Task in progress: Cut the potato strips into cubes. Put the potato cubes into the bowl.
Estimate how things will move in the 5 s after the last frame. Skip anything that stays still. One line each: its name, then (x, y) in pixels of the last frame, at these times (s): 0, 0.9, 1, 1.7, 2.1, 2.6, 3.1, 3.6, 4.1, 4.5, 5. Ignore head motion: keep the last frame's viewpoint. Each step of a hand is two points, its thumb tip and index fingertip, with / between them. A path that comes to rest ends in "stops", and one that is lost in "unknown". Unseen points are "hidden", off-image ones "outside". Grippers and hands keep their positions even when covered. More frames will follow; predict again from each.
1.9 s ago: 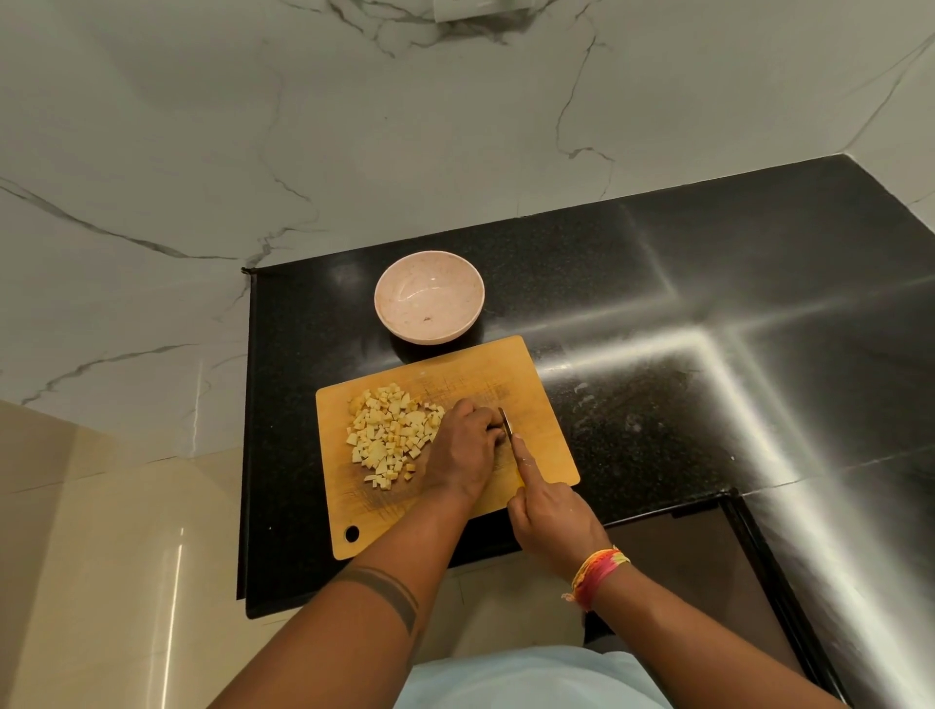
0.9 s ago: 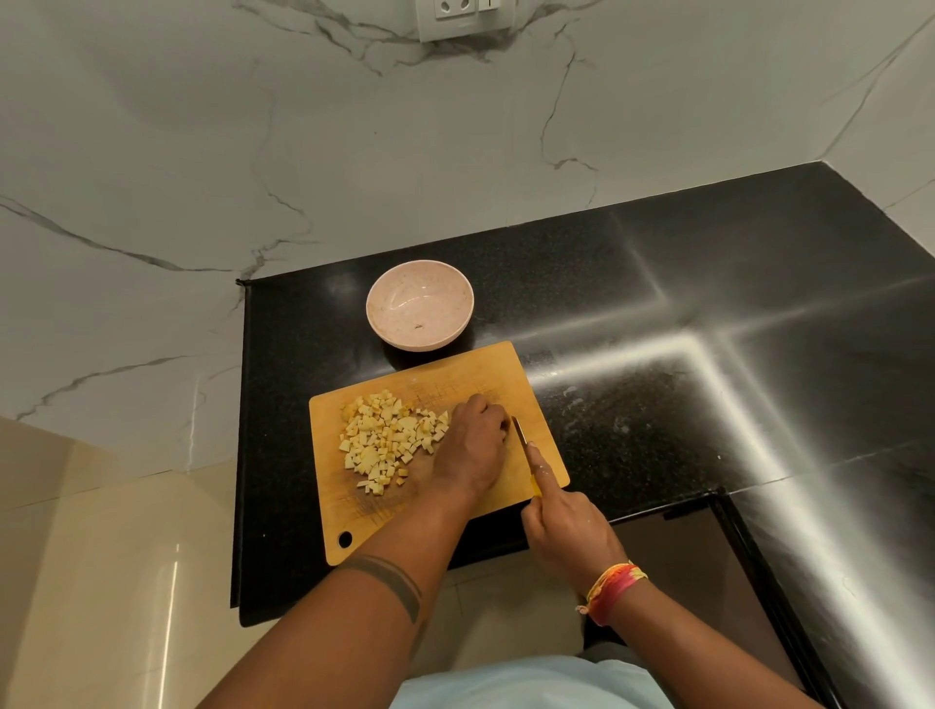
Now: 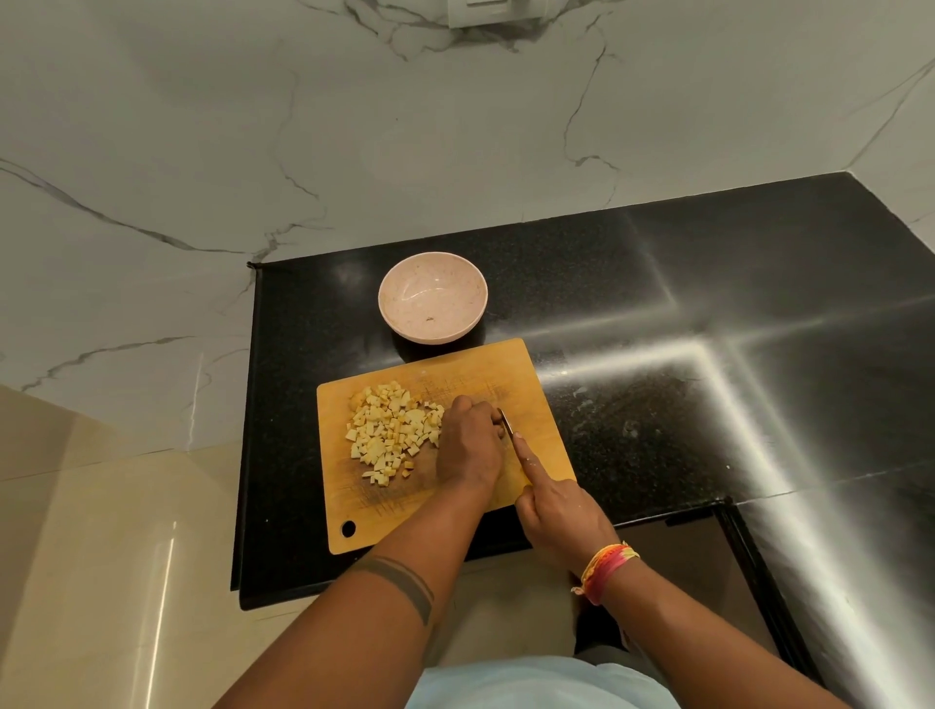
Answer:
yellow-handled knife: (519, 447) (484, 449) (481, 439) (565, 387) (568, 394) stops
diced potato cubes: (392, 431) (392, 431) (392, 431) (392, 431) (392, 431) (413, 420) (405, 410) (422, 397) (430, 346) (436, 301) (434, 315)
potato strips: (498, 425) (466, 426) (461, 422) hidden hidden hidden hidden hidden hidden hidden hidden
left hand: (489, 420)/(496, 419) (460, 419)/(457, 411) (448, 414)/(447, 407) (553, 388)/(557, 385) (485, 408)/(486, 397) (414, 465)/(358, 390) (404, 446)/(388, 391) (413, 410)/(405, 382) (426, 350)/(417, 328) (416, 309)/(423, 287) (417, 283)/(422, 277)
right hand: (527, 494)/(521, 427) (488, 499)/(492, 436) (486, 488)/(487, 434) (578, 414)/(577, 394) (501, 432)/(496, 404) (437, 450)/(451, 393) (401, 436)/(403, 395) (410, 411)/(413, 395) (427, 358)/(426, 341) (445, 309)/(439, 293) (443, 291)/(445, 286)

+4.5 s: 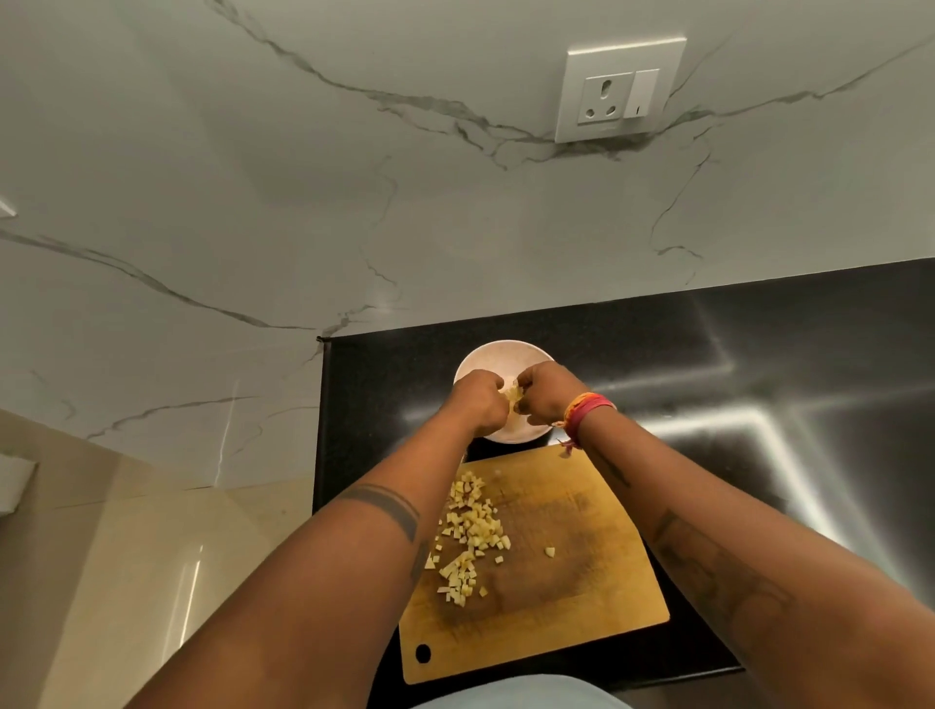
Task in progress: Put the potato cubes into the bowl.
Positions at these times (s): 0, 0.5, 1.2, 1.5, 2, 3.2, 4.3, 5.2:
diced potato cubes: (513, 396) (510, 412) (510, 412) (466, 538) (466, 549) (465, 546) (481, 533) (473, 532)
left hand: (496, 410)/(500, 382) (497, 382)/(502, 375) (437, 475)/(445, 454) (437, 508)/(451, 480) (438, 518)/(448, 491) (423, 541)/(436, 519) (452, 563)/(448, 505) (469, 574)/(443, 499)
right hand: (524, 409)/(516, 388) (522, 388)/(523, 381) (489, 480)/(471, 456) (486, 514)/(466, 489) (481, 515)/(460, 487) (480, 566)/(463, 531) (512, 553)/(508, 514) (489, 564)/(479, 492)

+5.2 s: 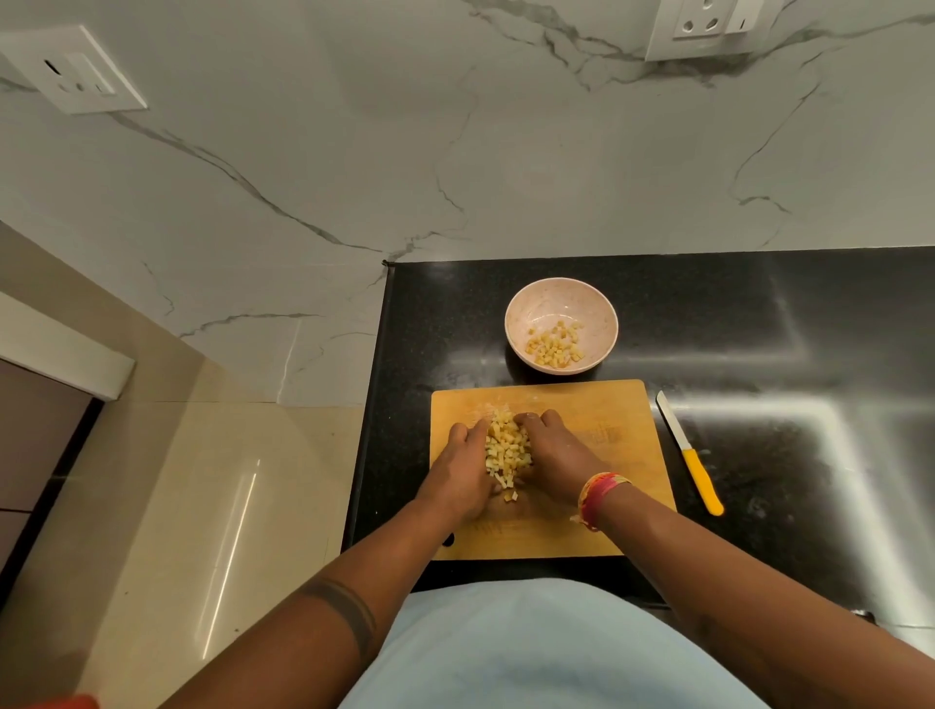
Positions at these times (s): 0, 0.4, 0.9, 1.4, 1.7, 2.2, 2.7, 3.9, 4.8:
diced potato cubes: (507, 450) (513, 446) (511, 437) (529, 428) (560, 356) (557, 335) stops
left hand: (499, 482)/(483, 414) (508, 488)/(487, 401) (512, 461)/(501, 421) (516, 441)/(519, 408) (550, 373)/(545, 345) (539, 329)/(545, 303) (532, 359)/(539, 352) (498, 456)/(502, 425) (505, 474)/(498, 427)
right hand: (518, 476)/(517, 413) (531, 481)/(518, 402) (512, 450)/(511, 429) (527, 442)/(527, 418) (559, 379)/(560, 356) (575, 329)/(567, 311) (546, 356)/(542, 351) (520, 454)/(517, 424) (519, 483)/(509, 426)

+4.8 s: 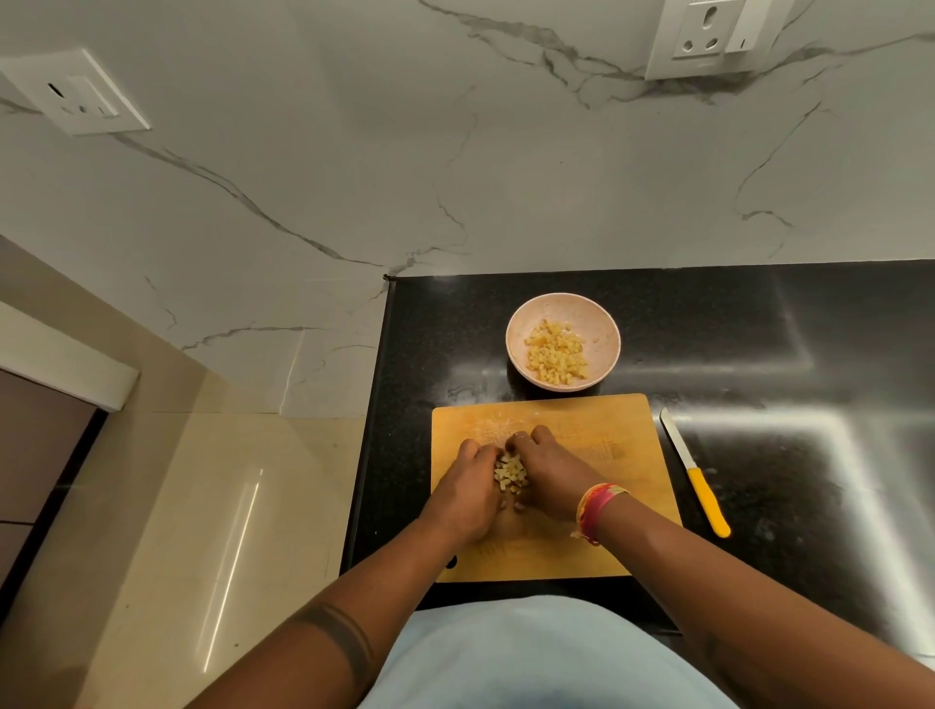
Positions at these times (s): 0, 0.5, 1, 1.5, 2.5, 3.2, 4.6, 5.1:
left hand: (506, 493)/(500, 445) (505, 480)/(499, 444) (502, 472)/(504, 450) (498, 461)/(503, 452) (549, 332)/(552, 321) (523, 394)/(531, 392) (508, 413)/(526, 407) (510, 435)/(533, 436)
right hand: (521, 503)/(510, 445) (523, 484)/(514, 444) (519, 475)/(512, 452) (511, 472)/(509, 454) (567, 341)/(563, 325) (535, 413)/(531, 408) (541, 428)/(536, 425) (530, 438)/(532, 429)

